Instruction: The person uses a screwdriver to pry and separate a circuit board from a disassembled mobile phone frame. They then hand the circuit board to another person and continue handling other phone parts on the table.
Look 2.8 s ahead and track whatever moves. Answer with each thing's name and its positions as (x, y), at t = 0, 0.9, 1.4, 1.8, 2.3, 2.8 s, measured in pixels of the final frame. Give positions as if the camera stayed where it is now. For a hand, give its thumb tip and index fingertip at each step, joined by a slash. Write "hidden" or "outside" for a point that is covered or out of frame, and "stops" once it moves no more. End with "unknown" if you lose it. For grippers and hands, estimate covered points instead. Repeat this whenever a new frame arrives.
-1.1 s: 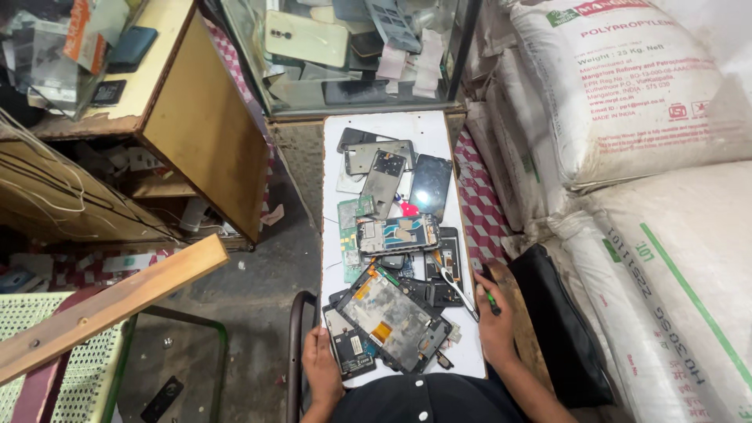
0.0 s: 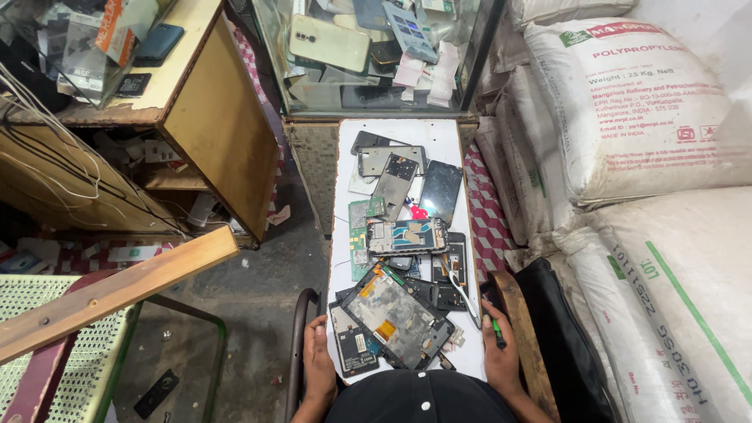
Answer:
left hand: (318, 329)/(330, 320) (332, 333)/(329, 323) (333, 338)/(333, 353) (331, 350)/(334, 352) (332, 346)/(328, 340) (332, 345)/(328, 339)

